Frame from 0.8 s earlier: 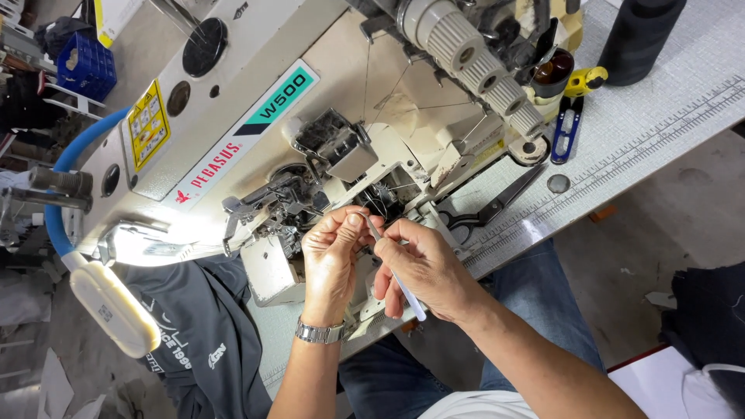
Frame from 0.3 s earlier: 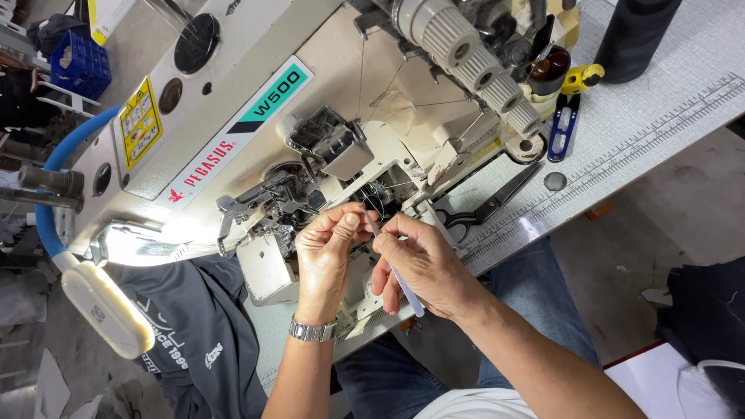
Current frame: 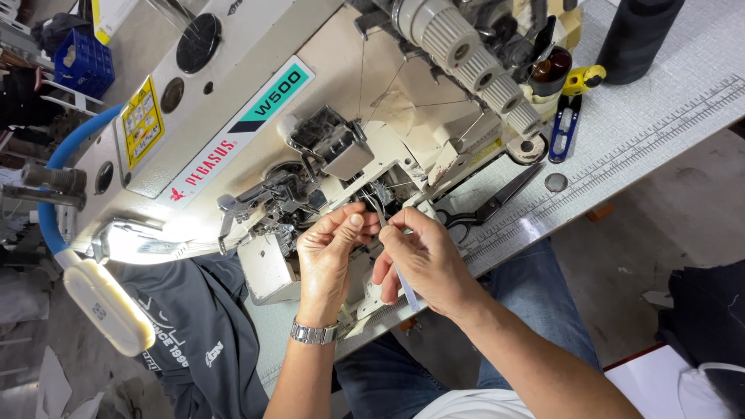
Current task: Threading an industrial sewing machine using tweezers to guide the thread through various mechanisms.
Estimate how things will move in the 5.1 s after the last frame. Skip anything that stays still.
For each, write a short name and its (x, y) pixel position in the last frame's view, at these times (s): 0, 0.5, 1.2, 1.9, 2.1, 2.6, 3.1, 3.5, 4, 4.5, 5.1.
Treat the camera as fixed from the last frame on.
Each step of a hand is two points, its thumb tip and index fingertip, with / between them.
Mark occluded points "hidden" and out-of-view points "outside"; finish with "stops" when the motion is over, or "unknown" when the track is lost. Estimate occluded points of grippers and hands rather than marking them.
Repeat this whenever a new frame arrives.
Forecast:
metal tweezers: (397, 263) (387, 249) (393, 238) (391, 235) (390, 237) (393, 237) (388, 238) (390, 238) stops
white sewing thread: (369, 205) (374, 204) (382, 202) stops
left hand: (361, 214)/(362, 203) (368, 215)/(374, 208) stops
right hand: (380, 232)/(377, 241) (381, 229)/(377, 238) (386, 225)/(388, 234) (383, 222)/(385, 229) (385, 221)/(384, 228) (388, 218)/(385, 230) (378, 228)/(384, 235) (384, 222)/(385, 233) (382, 224)/(384, 233) (383, 225)/(386, 234) (388, 222)/(390, 235)

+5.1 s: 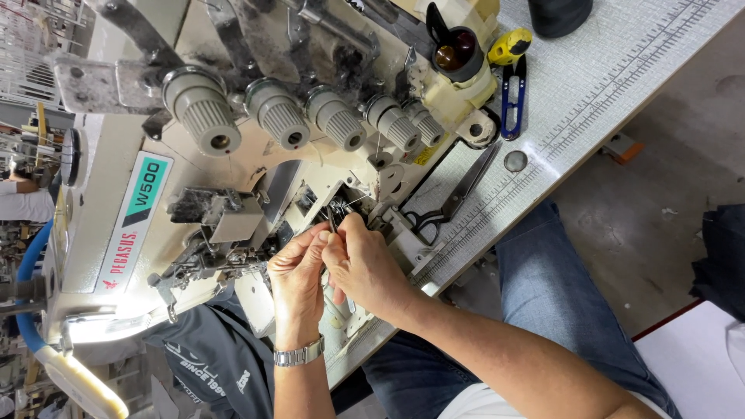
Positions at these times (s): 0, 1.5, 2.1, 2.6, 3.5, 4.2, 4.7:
metal tweezers: (340, 254) (338, 257) (332, 262) (329, 265) (325, 260) stops
white sewing thread: (327, 220) (324, 220) (317, 222) stops
right hand: (328, 242)/(337, 253) (326, 237)/(328, 250) (319, 240)/(326, 253) (310, 244)/(319, 257) (309, 239)/(314, 250) (312, 237)/(320, 250) (310, 237)/(320, 250)

